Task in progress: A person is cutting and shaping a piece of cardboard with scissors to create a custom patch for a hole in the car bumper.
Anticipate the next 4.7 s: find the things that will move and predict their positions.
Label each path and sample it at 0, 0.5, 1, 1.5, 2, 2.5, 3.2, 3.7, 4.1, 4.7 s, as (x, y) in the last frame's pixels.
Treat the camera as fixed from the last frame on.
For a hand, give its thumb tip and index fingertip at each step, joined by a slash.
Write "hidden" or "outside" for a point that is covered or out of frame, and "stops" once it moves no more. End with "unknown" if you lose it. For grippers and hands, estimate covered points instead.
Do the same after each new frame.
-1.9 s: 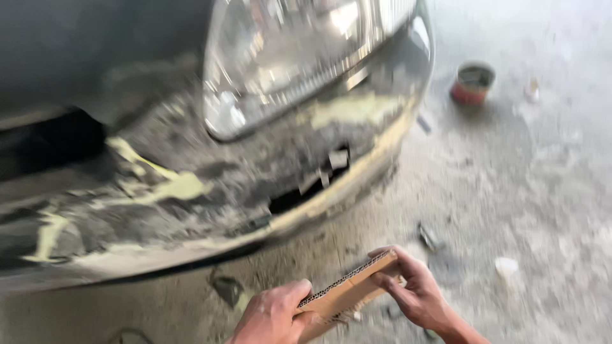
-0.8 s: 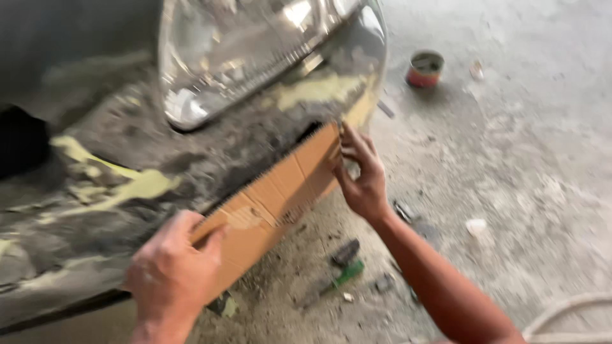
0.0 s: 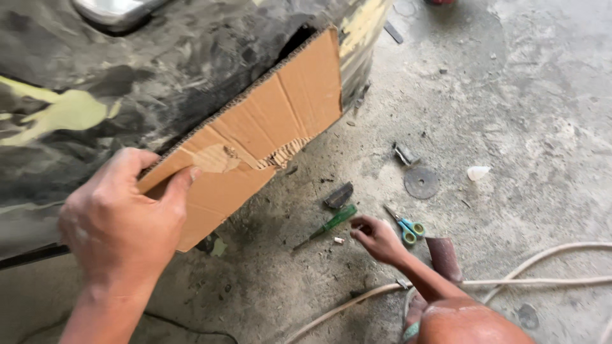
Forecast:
brown cardboard piece: (249, 143) (236, 165) (242, 153) (247, 143) (248, 140) (245, 141) (240, 149) (243, 127) (249, 126) (249, 169)
left hand: (185, 175)/(151, 168) (213, 186)/(180, 211) unknown
right hand: (350, 231)/(349, 223) (348, 207)/(345, 193) (349, 217)/(345, 207) (344, 211)/(340, 199) (349, 219)/(348, 213) (342, 237)/(342, 229) (289, 121)/(330, 43) (287, 120)/(331, 47) (318, 102)/(346, 80) (328, 128)/(322, 127)

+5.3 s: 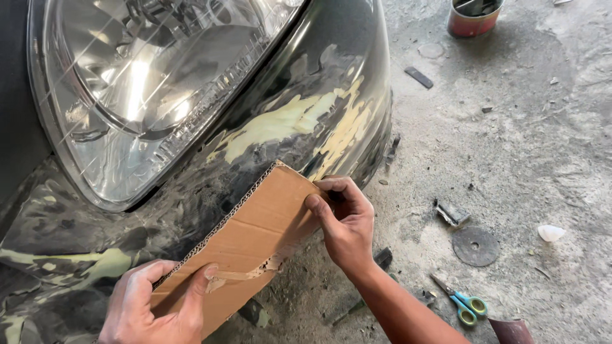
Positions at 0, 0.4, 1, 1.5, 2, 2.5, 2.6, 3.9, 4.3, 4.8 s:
brown cardboard piece: (239, 250) (248, 300) (375, 287) (367, 278) (359, 276) (358, 276) (360, 275) (362, 274) (357, 272) (364, 273)
blue-handled scissors: (462, 302) (462, 302) hidden hidden outside outside outside outside outside outside
left hand: (210, 260)/(174, 266) (243, 335)/(217, 340) outside/(397, 323) (387, 335)/(386, 326) (376, 333)/(377, 324) (375, 333)/(374, 329) (377, 329)/(374, 325) (384, 330)/(378, 325) (377, 327)/(373, 323) (388, 330)/(381, 327)
right hand: (312, 196)/(318, 191) (349, 256)/(349, 252) (475, 311)/(481, 298) (457, 319)/(461, 302) outside outside outside outside outside outside

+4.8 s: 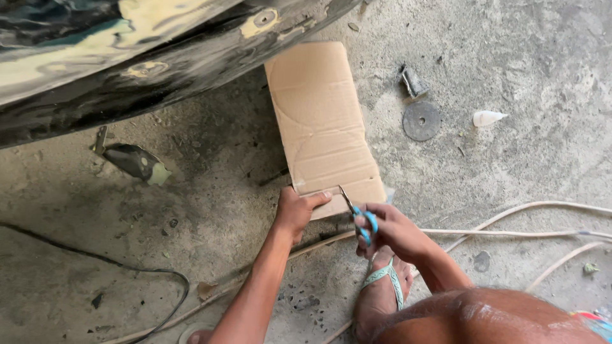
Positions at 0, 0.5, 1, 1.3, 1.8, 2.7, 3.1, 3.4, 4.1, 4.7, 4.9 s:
brown cardboard piece: (321, 129) (320, 129) (327, 121) (326, 127) (332, 132) (343, 138) (349, 140) (344, 145) (356, 151) (361, 152) (366, 155)
blue-handled scissors: (359, 215) (358, 209) (363, 205) (360, 205) (365, 201) (367, 201) (367, 199) (365, 202) (376, 194) (378, 197) (384, 192)
left hand: (340, 190)/(326, 189) (336, 194)/(327, 194) (344, 195)/(332, 195) (347, 193)/(336, 191) (352, 191)/(336, 192) (366, 195)/(343, 195) (370, 200)/(347, 198) (366, 202)/(346, 199) (354, 207)/(355, 192) (378, 207)/(351, 201) (383, 208)/(352, 202)
right hand: (352, 220)/(350, 226) (353, 214)/(343, 212) (356, 212)/(346, 210) (354, 217)/(348, 215) (356, 212)/(356, 219) (360, 208)/(360, 217) (361, 205)/(363, 217) (354, 209)/(357, 218) (366, 197)/(371, 213) (356, 203)/(358, 206) (363, 196)/(360, 202)

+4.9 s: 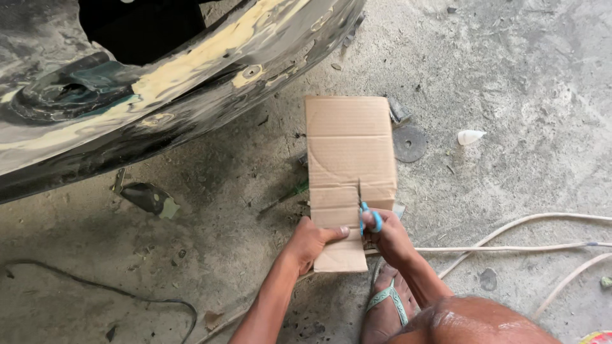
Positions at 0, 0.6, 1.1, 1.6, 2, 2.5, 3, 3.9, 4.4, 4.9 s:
brown cardboard piece: (351, 177) (348, 191) (323, 173) (239, 198) (217, 163) (205, 148) (111, 64) (92, 68) (82, 78) (110, 106)
blue-handled scissors: (365, 209) (381, 207) (411, 221) (422, 207) (412, 228) stops
left hand: (369, 225)/(344, 221) (334, 207)/(344, 187) (296, 182)/(274, 188) (214, 195)/(186, 201) (221, 157)/(196, 165) (191, 139)/(180, 150) (3, 70)/outside (44, 80)/outside (46, 83)/outside (36, 69)/outside
right hand: (352, 215)/(351, 221) (382, 213)/(380, 224) (408, 230)/(408, 207) (417, 221)/(404, 220) (320, 215)/(311, 187) (347, 105)/outside outside outside outside (383, 148)/(386, 145)

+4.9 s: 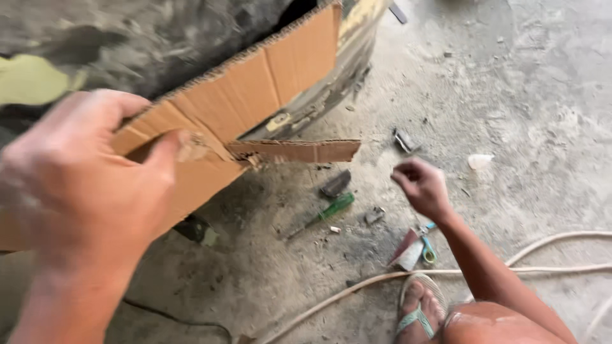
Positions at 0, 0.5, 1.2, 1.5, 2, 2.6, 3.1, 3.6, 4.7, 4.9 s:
brown cardboard piece: (206, 143) (277, 211) (299, 219) (309, 207) (323, 200) (325, 199) (328, 202) (330, 201) (321, 207) (323, 206)
blue-handled scissors: (426, 242) (426, 242) (421, 228) (439, 234) (362, 248) (354, 237) (354, 236) (353, 232) (359, 212) (364, 222)
left hand: (171, 125)/(145, 115) (296, 232)/(298, 231) (305, 232)/(306, 240) (319, 227)/(317, 229) (334, 224)/(325, 225) (339, 221)/(323, 220) (343, 225)/(331, 223) (344, 227)/(339, 229) (339, 231)/(334, 231) (332, 228)/(329, 230)
right hand: (391, 171)/(393, 168) (426, 248)/(430, 224) (429, 243)/(427, 220) (447, 250)/(443, 233) (362, 265)/(359, 261) (354, 252)/(355, 252) (351, 250)/(353, 249) (349, 246)/(351, 244) (358, 224)/(351, 217) (358, 235)/(353, 235)

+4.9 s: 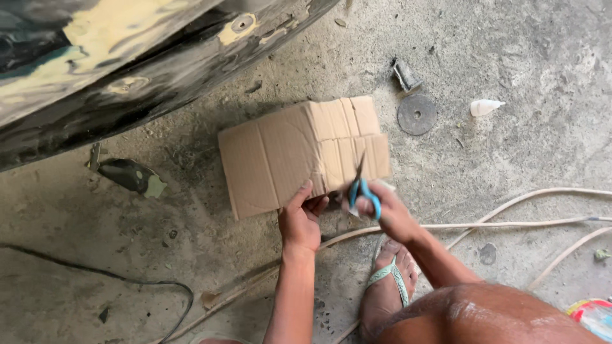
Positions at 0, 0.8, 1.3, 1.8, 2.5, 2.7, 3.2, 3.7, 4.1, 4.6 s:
brown cardboard piece: (301, 156) (299, 154) (315, 154) (310, 148) (314, 147) (314, 145) (316, 142) (315, 148) stops
blue-handled scissors: (361, 189) (353, 209) (358, 192) (356, 188) (359, 189) (355, 187) (356, 185) (356, 184) (359, 183) (360, 179)
left hand: (311, 184)/(307, 185) (313, 182)/(305, 182) (334, 182)/(311, 170) (331, 183)/(318, 178) (341, 177)/(321, 168) (340, 180)/(320, 169) (344, 180)/(320, 164) (344, 184)/(326, 170) stops
right hand: (347, 200)/(338, 196) (342, 217)/(348, 230) (345, 197)/(352, 214) (344, 195)/(346, 206) (340, 196)/(345, 203) (340, 199)/(344, 202) (340, 196)/(344, 196) (339, 194)/(342, 194) (343, 192)/(346, 195) (346, 190)/(350, 195)

